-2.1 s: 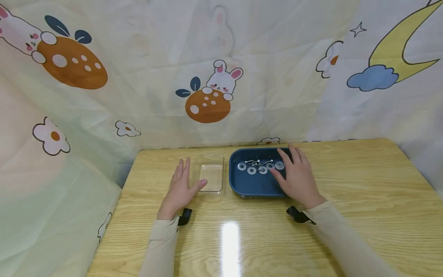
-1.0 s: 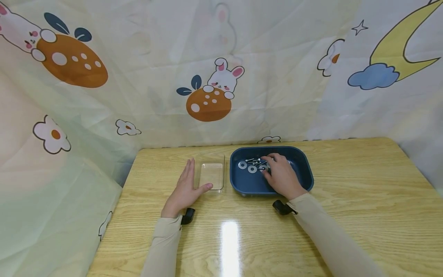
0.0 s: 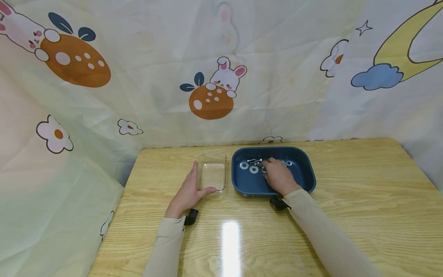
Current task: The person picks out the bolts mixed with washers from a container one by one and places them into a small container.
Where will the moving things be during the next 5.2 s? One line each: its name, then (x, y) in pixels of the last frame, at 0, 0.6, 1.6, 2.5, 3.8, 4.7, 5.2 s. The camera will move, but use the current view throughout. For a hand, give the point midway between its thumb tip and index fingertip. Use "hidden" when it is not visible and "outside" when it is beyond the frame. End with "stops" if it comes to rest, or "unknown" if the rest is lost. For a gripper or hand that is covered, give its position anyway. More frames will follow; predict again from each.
small metal bolt: hidden hidden hidden (260, 165) (251, 167) (240, 169) (233, 173)
right hand: (264, 170) (265, 170) (265, 172) (263, 169) (254, 169) (241, 172) (234, 174)

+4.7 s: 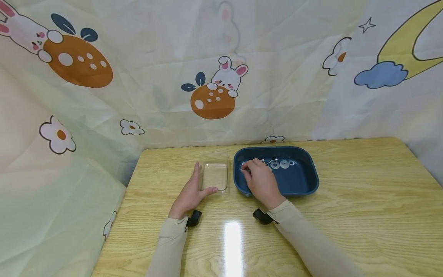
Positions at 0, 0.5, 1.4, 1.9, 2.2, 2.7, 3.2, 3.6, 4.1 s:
small metal bolt: (242, 169) (235, 172) (226, 176) (223, 178) (223, 179) (223, 180) (214, 184) (207, 186) (207, 186)
right hand: (243, 172) (236, 174) (227, 178) (224, 180) (224, 181) (223, 181) (224, 180) (230, 175) (238, 169)

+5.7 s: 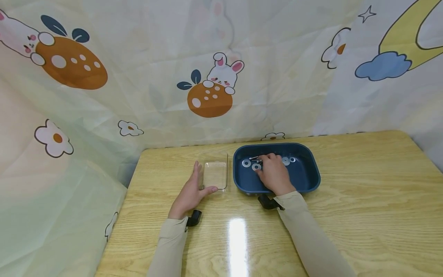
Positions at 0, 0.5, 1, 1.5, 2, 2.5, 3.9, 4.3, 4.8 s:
small metal bolt: hidden hidden hidden hidden hidden (263, 171) (260, 163) (255, 162) (250, 162)
right hand: (260, 165) (262, 166) (264, 165) (271, 164) (268, 168) (267, 172) (264, 164) (259, 163) (252, 163)

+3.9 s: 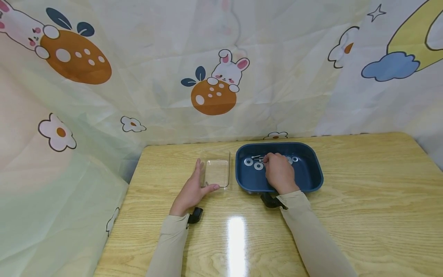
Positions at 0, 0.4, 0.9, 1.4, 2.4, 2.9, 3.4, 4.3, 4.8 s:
small metal bolt: (262, 162) (258, 161) (253, 161) (245, 164) (229, 171) (224, 173) (221, 176) hidden hidden
right hand: (267, 163) (262, 162) (255, 162) (249, 164) (232, 172) (227, 175) (223, 177) (222, 179) (226, 177)

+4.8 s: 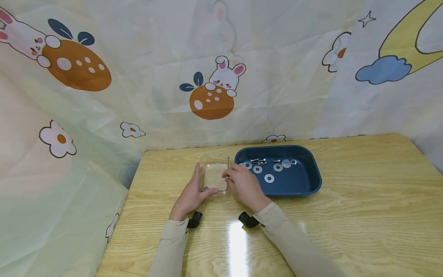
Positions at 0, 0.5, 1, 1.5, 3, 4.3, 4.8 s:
right hand: (225, 180) (236, 175) (245, 172) (255, 169) (274, 165) (282, 167) (279, 167)

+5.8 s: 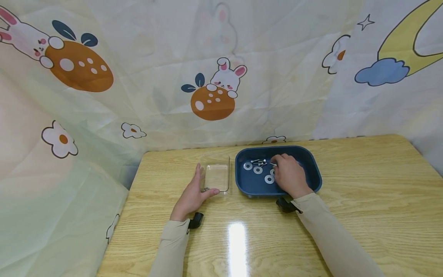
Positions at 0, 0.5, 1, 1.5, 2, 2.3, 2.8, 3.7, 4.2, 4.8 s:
silver metal bolt: (273, 164) (269, 163) (265, 165) (259, 167) (254, 169) (250, 170) (241, 175) (230, 180) (228, 182) (225, 183)
right hand: (276, 165) (272, 164) (267, 167) (261, 168) (253, 170) (248, 171) (240, 176) (230, 181) (228, 183) (226, 185)

